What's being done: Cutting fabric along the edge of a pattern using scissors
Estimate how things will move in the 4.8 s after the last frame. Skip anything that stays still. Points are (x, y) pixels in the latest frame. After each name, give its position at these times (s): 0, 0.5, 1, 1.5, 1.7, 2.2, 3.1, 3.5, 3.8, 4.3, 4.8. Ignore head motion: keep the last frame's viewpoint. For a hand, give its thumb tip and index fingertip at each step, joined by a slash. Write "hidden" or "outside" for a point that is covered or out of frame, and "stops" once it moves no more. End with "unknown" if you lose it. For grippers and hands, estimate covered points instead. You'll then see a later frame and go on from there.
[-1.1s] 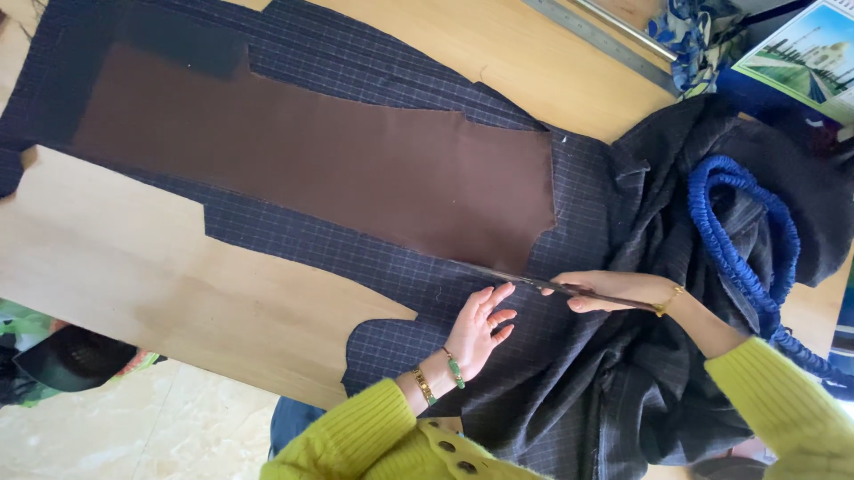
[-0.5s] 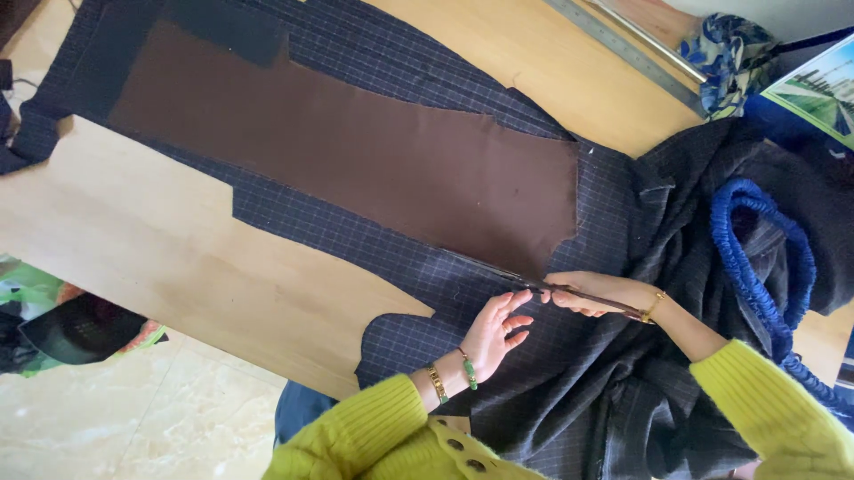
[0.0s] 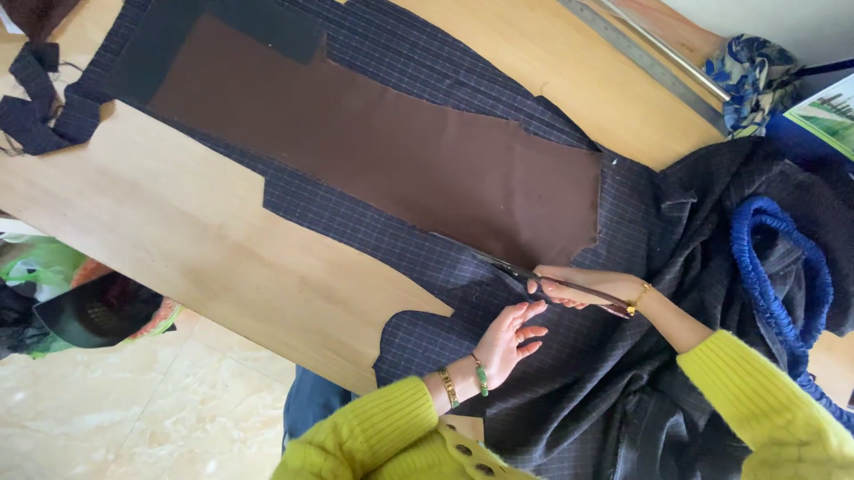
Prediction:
long metal tailor's shears: (531, 276) (519, 266) (504, 254) (464, 233) (466, 231) (424, 211) (363, 180) (348, 171) (312, 157) (306, 150) (269, 136)
left hand: (526, 306)/(537, 307) (475, 314)/(467, 278) (442, 309)/(436, 273) (431, 312)/(432, 276) (429, 309)/(429, 277) (421, 309)/(422, 278) (393, 313)/(402, 287) (331, 252)/(326, 215) (309, 241)/(295, 199) (296, 234)/(287, 196) (287, 231)/(280, 194)
right hand: (534, 280)/(550, 295) (525, 272)/(534, 286) (503, 259)/(509, 272) (463, 236)/(478, 251) (462, 240)/(479, 250) (418, 219)/(439, 234) (361, 187)/(376, 208) (342, 173)/(363, 192) (303, 161)/(335, 176) (296, 155)/(325, 173) (260, 139)/(290, 161)

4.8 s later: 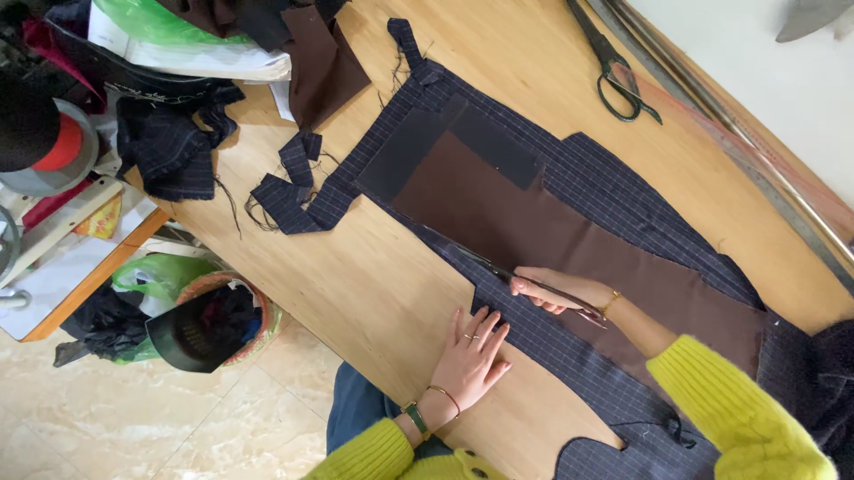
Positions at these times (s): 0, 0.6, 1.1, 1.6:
long metal tailor's shears: (511, 275) (485, 259) (461, 248) (455, 244)
right hand: (513, 282)/(520, 296) (485, 266)/(493, 284) (461, 254)/(471, 271) (452, 250)/(464, 266)

